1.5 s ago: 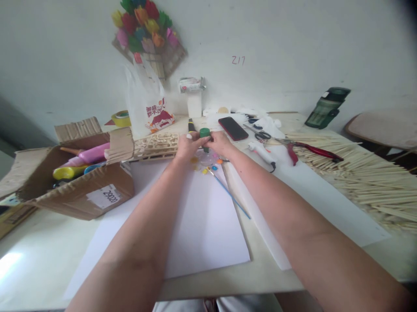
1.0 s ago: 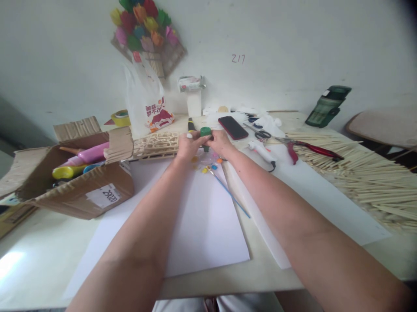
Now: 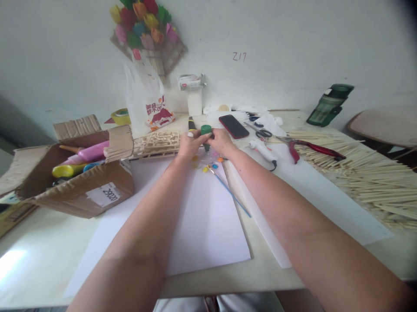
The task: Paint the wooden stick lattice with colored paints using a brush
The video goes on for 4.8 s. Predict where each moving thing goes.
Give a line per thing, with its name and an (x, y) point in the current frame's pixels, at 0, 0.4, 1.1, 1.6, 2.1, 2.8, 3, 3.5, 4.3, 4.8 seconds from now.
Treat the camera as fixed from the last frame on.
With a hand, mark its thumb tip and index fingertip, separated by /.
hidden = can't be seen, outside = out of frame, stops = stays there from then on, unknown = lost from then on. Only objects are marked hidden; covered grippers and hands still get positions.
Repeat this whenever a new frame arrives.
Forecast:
left hand: (214, 135)/(210, 135) (213, 135)/(210, 136) (213, 134)/(210, 136) (212, 135)/(211, 135) (194, 121)/(203, 127) (187, 118)/(196, 125) (187, 119)/(197, 126) (187, 120)/(196, 126) (187, 119)/(196, 127) (184, 118)/(194, 125)

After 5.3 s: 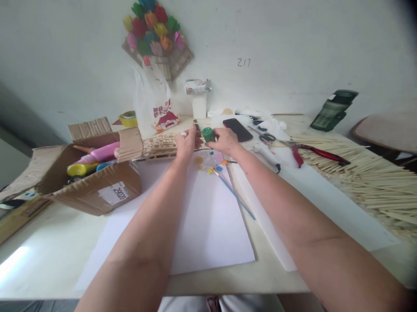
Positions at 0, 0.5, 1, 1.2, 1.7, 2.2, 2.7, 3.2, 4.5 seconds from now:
green paint bottle: (208, 135) (205, 145) (203, 132) (202, 131) (198, 130) (200, 130) (202, 129) (202, 129) (213, 140)
small translucent bottle cap: hidden hidden hidden hidden hidden (237, 157) (237, 157) (236, 157) (227, 131)
left hand: (194, 121)/(201, 132) (208, 133)/(208, 145) (209, 141)/(205, 138) (209, 141)/(201, 133) (206, 136)/(197, 129) (207, 137)/(199, 130) (208, 138)/(202, 130) (210, 139)/(204, 131) (215, 149)/(215, 141)
right hand: (207, 144)/(209, 139) (210, 145)/(206, 141) (219, 136)/(210, 116) (226, 132)/(218, 113) (224, 125)/(218, 114) (229, 144)/(229, 141) (241, 158)/(236, 155) (240, 160)/(236, 158) (226, 134)/(221, 130)

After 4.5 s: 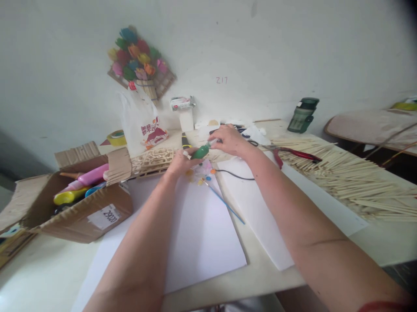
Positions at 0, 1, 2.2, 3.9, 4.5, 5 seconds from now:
green paint bottle: (201, 153) (202, 150) (203, 149) (183, 154) hidden hidden
small translucent bottle cap: (212, 143) (209, 139) (207, 138) (194, 139) (62, 148) (44, 206)
left hand: (203, 161)/(202, 153) (206, 160)/(206, 156) (205, 158)/(206, 155) (195, 156)/(192, 149) (7, 212)/outside outside
right hand: (211, 146)/(207, 142) (206, 138)/(210, 144) (204, 136)/(213, 145) (190, 145)/(192, 143) (73, 157)/(76, 150) (69, 199)/(56, 196)

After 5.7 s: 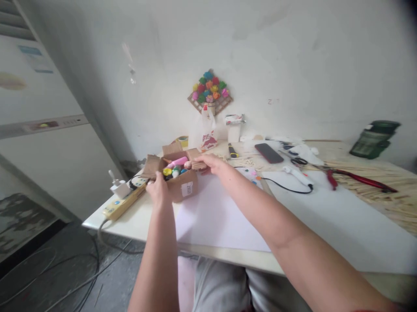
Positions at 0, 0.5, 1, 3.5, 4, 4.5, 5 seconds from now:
open cardboard box of paints: (177, 178) (179, 161) (296, 145) outside outside outside outside
left hand: (159, 171)/(158, 172) (156, 159)/(157, 160) (257, 137)/(254, 138) unknown
right hand: (193, 160)/(193, 162) (202, 152)/(204, 148) (324, 146)/(325, 141) unknown

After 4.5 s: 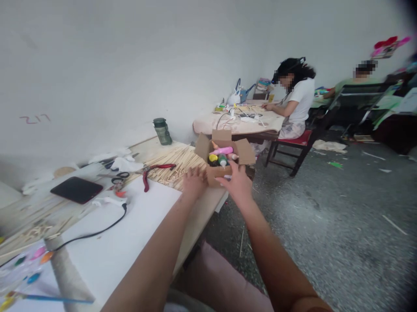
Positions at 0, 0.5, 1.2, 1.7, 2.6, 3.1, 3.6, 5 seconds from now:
open cardboard box of paints: (223, 162) (223, 163) (209, 155) (206, 156) (186, 173) (148, 201) stops
left hand: (207, 179)/(205, 170) (195, 174)/(195, 167) (188, 175)/(187, 169) (194, 182)/(189, 172) (113, 226)/(110, 209) outside outside outside
right hand: (217, 175)/(227, 161) (220, 175)/(234, 168) (214, 164)/(221, 152) (209, 165)/(225, 145) (186, 170)/(199, 150) (15, 246)/(38, 243) (28, 267)/(43, 266) unknown

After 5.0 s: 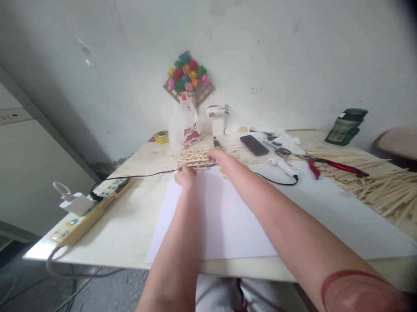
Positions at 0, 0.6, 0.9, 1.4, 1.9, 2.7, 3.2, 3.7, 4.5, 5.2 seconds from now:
square wooden stick lattice: (195, 157) (192, 148) (182, 147) (172, 149) (167, 150) (168, 150) (170, 149) (176, 146) (201, 147) (221, 154)
square wooden stick lattice: hidden (201, 159) (201, 159) (195, 157) (197, 159) (193, 157) (194, 157) (206, 137) (225, 148) hidden
left hand: (185, 166)/(186, 166) (181, 155)/(182, 159) (177, 156)/(176, 160) (169, 161)/(169, 163) (165, 161)/(166, 163) (166, 161)/(166, 163) (170, 160)/(169, 162) (176, 156)/(174, 159) (195, 153)/(193, 158) (214, 159)/(212, 163)

